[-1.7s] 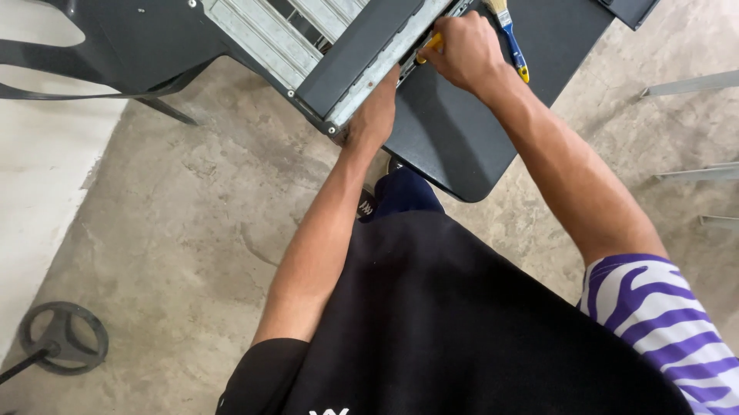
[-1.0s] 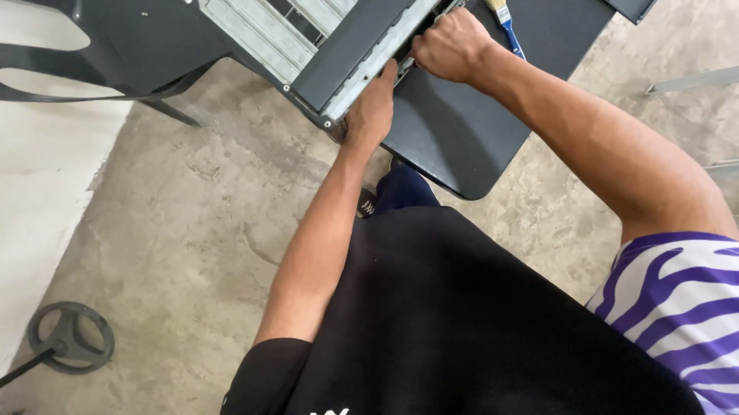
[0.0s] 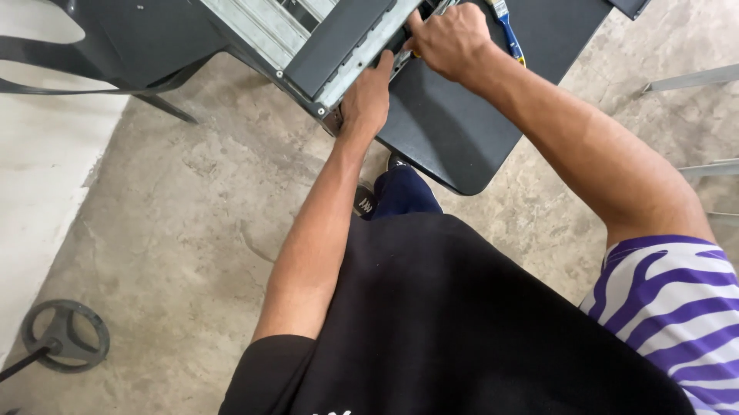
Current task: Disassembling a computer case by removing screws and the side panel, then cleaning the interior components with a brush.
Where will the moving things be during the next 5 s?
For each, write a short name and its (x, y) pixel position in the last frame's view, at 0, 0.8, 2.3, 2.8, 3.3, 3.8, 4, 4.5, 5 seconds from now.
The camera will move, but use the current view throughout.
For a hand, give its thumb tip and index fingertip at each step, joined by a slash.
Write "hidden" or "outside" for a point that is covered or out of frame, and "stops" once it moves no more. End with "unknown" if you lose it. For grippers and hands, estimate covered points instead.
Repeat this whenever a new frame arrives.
grey metal computer case: (318, 32) (322, 28) (335, 6) outside (335, 6) stops
yellow-handled screwdriver: hidden (414, 52) hidden (418, 70) (438, 80) (432, 45) (430, 44) (427, 47) (416, 50)
left hand: (372, 83)/(384, 51) (380, 78)/(387, 49) (386, 86)/(388, 56) (382, 83)/(388, 57) (379, 89)/(390, 69) (386, 67)/(385, 56) (387, 76)/(385, 54) (384, 85)/(388, 55) (376, 87)/(387, 55)
right hand: (406, 45)/(410, 11) (413, 44)/(407, 19) (407, 48)/(425, 38) (410, 76)/(422, 39) (437, 82)/(452, 70) (426, 42)/(444, 35) (423, 41)/(441, 33) (421, 46)/(439, 36) (411, 34)/(441, 37)

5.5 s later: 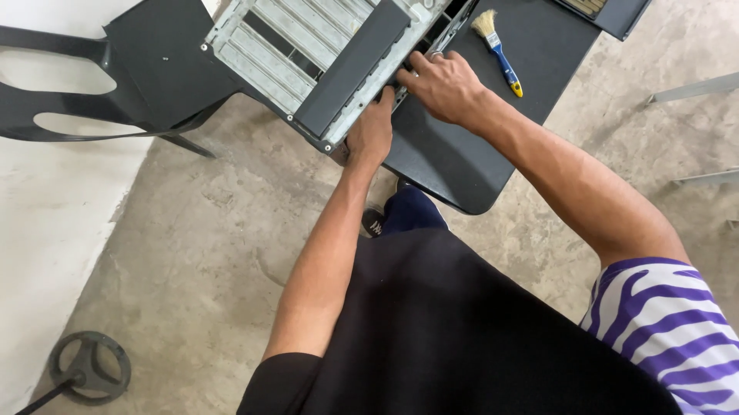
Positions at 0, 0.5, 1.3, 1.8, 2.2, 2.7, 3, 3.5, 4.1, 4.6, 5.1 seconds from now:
grey metal computer case: (337, 50) (333, 50) (330, 51) (333, 47) (321, 42) (305, 55) (308, 55) (317, 57) (316, 49) stops
yellow-handled screwdriver: hidden hidden (438, 120) (459, 102) stops
left hand: (379, 109)/(387, 89) (376, 114)/(387, 89) (379, 113)/(387, 91) (380, 113)/(387, 88) (372, 113)/(380, 89) (369, 113)/(369, 98) stops
right hand: (414, 91)/(413, 74) (417, 89)/(409, 68) (431, 126)/(436, 107) (403, 90)/(409, 93) (513, 73)/(513, 70) (575, 29)/(573, 23) (572, 32)/(569, 26) (550, 36)/(555, 34) (560, 33)/(559, 33) (579, 31)/(578, 34) (578, 26)/(599, 18)

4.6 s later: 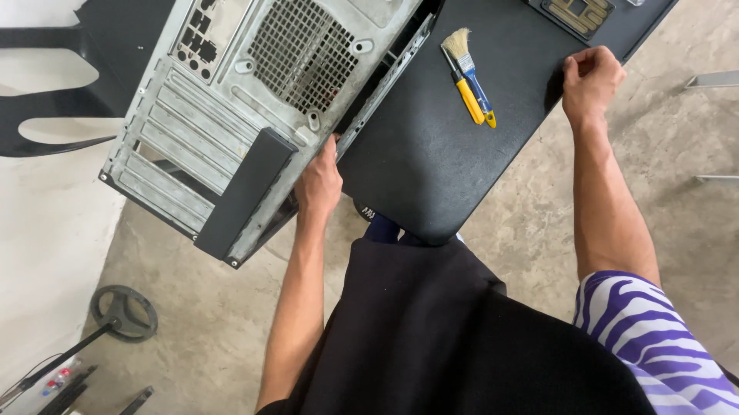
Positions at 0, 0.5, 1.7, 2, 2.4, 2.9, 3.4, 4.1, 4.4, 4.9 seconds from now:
grey metal computer case: (257, 106) (256, 106) (263, 127) (263, 127) (287, 122) (296, 109) (290, 113) stops
yellow-handled screwdriver: (463, 88) (463, 88) (434, 115) (346, 194) (311, 196) (305, 199) (308, 197) (318, 192) (318, 191) (308, 198)
left hand: (330, 157)/(332, 135) (332, 155)/(334, 139) (356, 237)/(358, 228) (320, 226)/(247, 191) (324, 189)/(255, 169) (331, 185)/(284, 170) (323, 187)/(265, 174) stops
right hand: (576, 58)/(574, 62) (573, 56)/(594, 54) (439, 123)/(446, 116) (352, 192)/(362, 178) (306, 196)/(314, 186) (298, 201)/(310, 190) (302, 199)/(312, 186) (313, 190)/(325, 186) (318, 194)/(327, 190) (315, 192)/(321, 188)

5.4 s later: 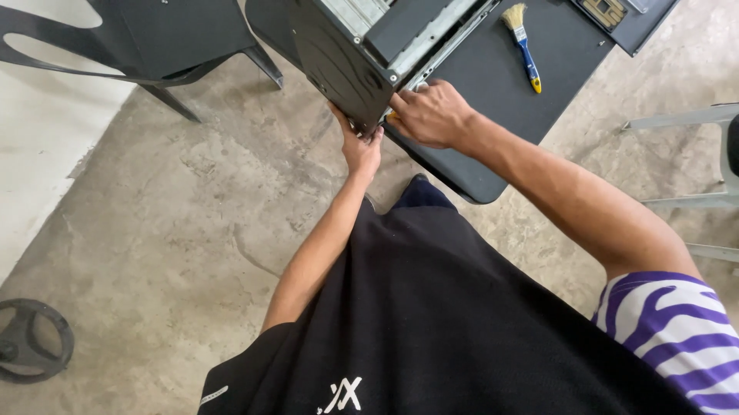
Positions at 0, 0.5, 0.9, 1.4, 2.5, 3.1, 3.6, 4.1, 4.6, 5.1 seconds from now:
yellow-handled screwdriver: (393, 116) (394, 120) (395, 120) (399, 119) (406, 113) (404, 109) (402, 111) (413, 113) stops
left hand: (380, 126)/(328, 104) (382, 126)/(328, 104) (382, 125)/(328, 103) (380, 127)/(329, 105) (382, 127)/(330, 103) (377, 126)/(337, 112) stops
right hand: (395, 115)/(402, 108) (400, 116)/(402, 113) (395, 119)/(402, 113) (393, 119)/(397, 108) (396, 118)/(396, 105) (395, 112)/(402, 98) (397, 120)/(402, 105) (406, 118)/(398, 108) (398, 124)/(401, 117) (412, 116)/(410, 115)

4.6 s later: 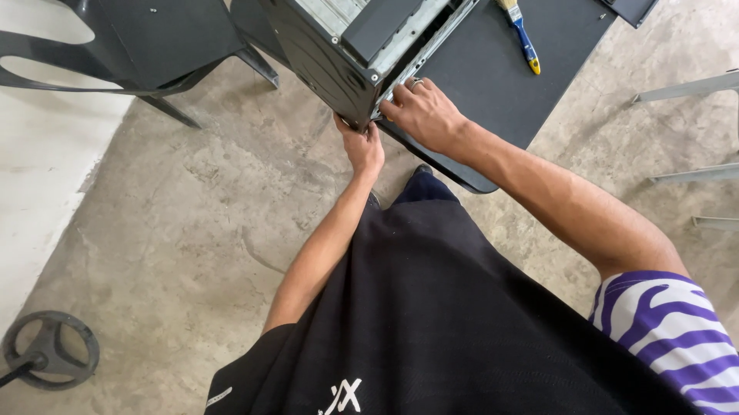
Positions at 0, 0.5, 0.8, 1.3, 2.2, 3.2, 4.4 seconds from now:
grey metal computer case: (360, 30) (359, 30) (359, 32) (358, 35) (363, 35) (363, 37) (339, 12)
yellow-handled screwdriver: (390, 111) (392, 111) (393, 111) (444, 117) (421, 98) (421, 98) (513, 109)
left hand: (373, 121)/(335, 108) (368, 121)/(334, 110) (369, 120)/(338, 109) (373, 125)/(336, 115) (402, 136)/(377, 126) (338, 123)/(349, 122) (485, 169)/(500, 154)
right hand: (390, 117)/(392, 110) (404, 107)/(402, 107) (415, 114)/(406, 105) (456, 130)/(458, 119) (370, 123)/(375, 117) (372, 126)/(385, 125) (368, 126)/(374, 123)

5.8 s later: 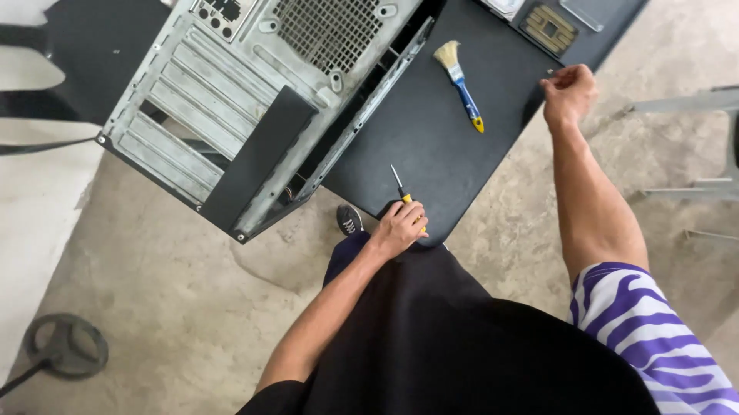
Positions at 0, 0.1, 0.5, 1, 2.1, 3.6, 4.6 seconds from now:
yellow-handled screwdriver: (406, 198) (412, 189) (435, 182) (485, 113) (463, 54) (481, 6) hidden
left hand: (425, 232)/(418, 223) (426, 230)/(420, 221) (440, 226)/(432, 216) (473, 182)/(469, 167) (418, 52)/(409, 57) (410, 49)/(411, 54) (403, 53)/(404, 57)
right hand: (542, 79)/(556, 73) (544, 77)/(560, 69) (535, 79)/(559, 66) (443, 127)/(433, 136) (423, 63)/(430, 54) (444, 36)/(464, 29) (426, 41)/(428, 41)

